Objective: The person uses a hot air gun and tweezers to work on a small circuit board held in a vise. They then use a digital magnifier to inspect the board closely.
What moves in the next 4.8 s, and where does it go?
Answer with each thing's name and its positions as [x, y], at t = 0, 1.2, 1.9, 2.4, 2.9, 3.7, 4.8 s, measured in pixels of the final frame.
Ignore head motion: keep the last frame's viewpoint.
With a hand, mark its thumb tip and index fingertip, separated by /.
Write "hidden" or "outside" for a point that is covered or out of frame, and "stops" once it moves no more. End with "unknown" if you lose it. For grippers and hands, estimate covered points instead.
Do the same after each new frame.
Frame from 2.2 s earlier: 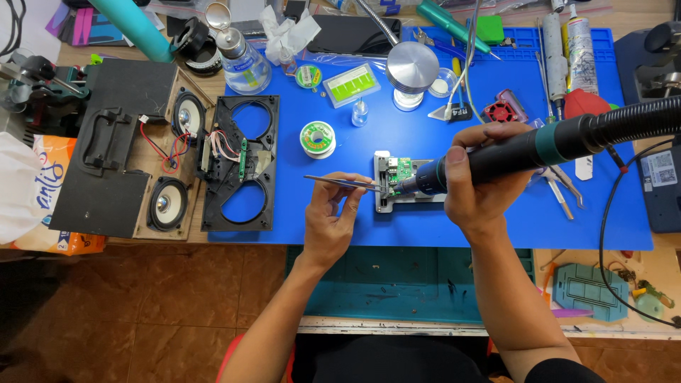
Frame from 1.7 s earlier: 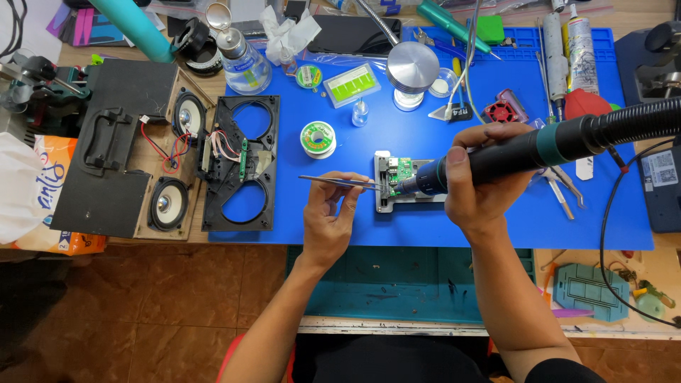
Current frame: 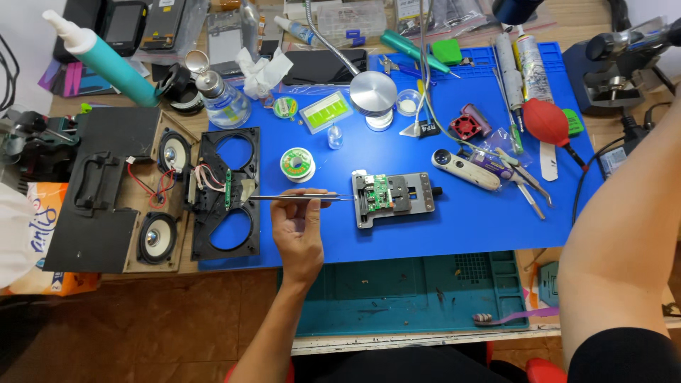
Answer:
straight metal tweezers: [300, 197] [298, 193] [299, 192] [305, 202] [321, 205] [329, 206] [330, 203]
left hand: [314, 202]/[305, 192] [293, 197]/[294, 190] [294, 197]/[294, 190] [323, 208]/[314, 197] [335, 212]/[330, 193] [340, 214]/[334, 192] [347, 212]/[340, 193]

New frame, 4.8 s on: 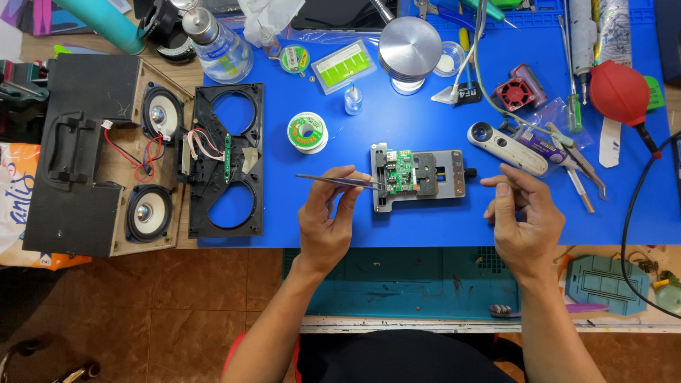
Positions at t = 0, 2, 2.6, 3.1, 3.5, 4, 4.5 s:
black and teal hot air gun: hidden [584, 214] [529, 177] [519, 169] [520, 168] [517, 167] [523, 170]
straight metal tweezers: [338, 181] [325, 191] [324, 187] [328, 188] [333, 188] stops
left hand: [358, 192]/[351, 170] [346, 198]/[338, 183] [342, 195]/[330, 178] [346, 196]/[335, 181] [350, 196]/[343, 182] stops
right hand: [504, 186]/[505, 169] outside/[649, 241] [476, 159]/[547, 119] [466, 154]/[525, 119] [468, 154]/[528, 120] [467, 153]/[523, 119] [472, 154]/[528, 125]

